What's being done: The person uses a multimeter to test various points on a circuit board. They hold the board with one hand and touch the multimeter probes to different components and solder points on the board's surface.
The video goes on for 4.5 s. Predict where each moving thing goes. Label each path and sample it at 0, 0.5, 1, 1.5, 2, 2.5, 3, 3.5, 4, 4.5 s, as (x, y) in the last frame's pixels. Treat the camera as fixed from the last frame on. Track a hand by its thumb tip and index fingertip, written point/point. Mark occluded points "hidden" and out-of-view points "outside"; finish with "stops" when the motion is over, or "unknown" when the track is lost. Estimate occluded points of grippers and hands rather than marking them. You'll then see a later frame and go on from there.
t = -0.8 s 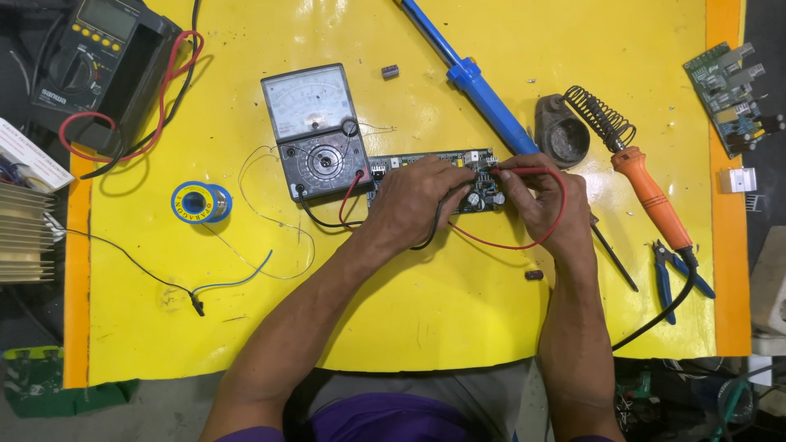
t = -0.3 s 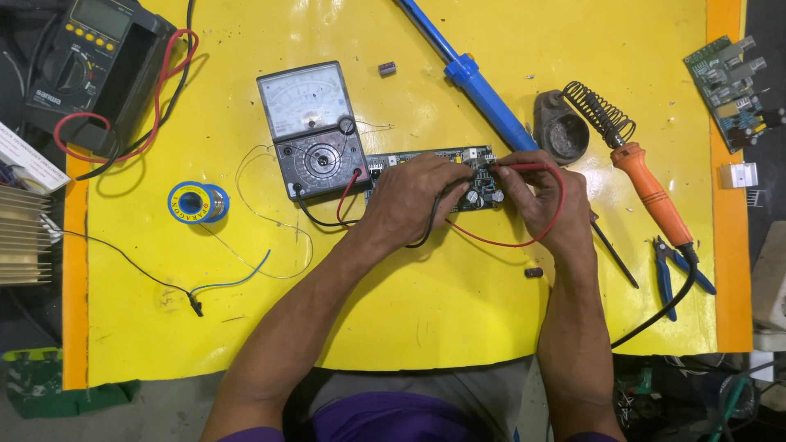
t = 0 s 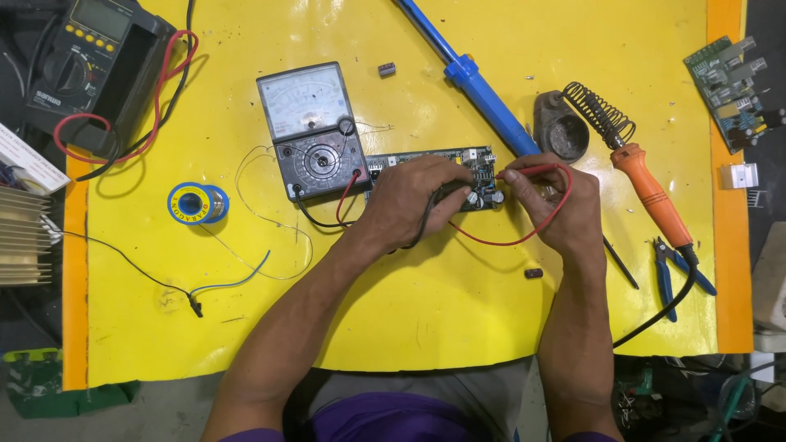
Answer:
black multimeter probe with lead: (437, 195) (458, 238) (465, 253) (463, 246) (465, 243) (466, 241) (461, 240) (457, 240) (455, 240) (446, 219)
left hand: (467, 187)/(471, 180) (473, 216)/(471, 216) (479, 225)/(478, 220) (475, 226)/(474, 218) (476, 228)/(474, 220) (475, 226)/(472, 223) (468, 229)/(469, 225) (465, 229)/(467, 226) (467, 231)/(468, 226) (475, 218)/(484, 207)

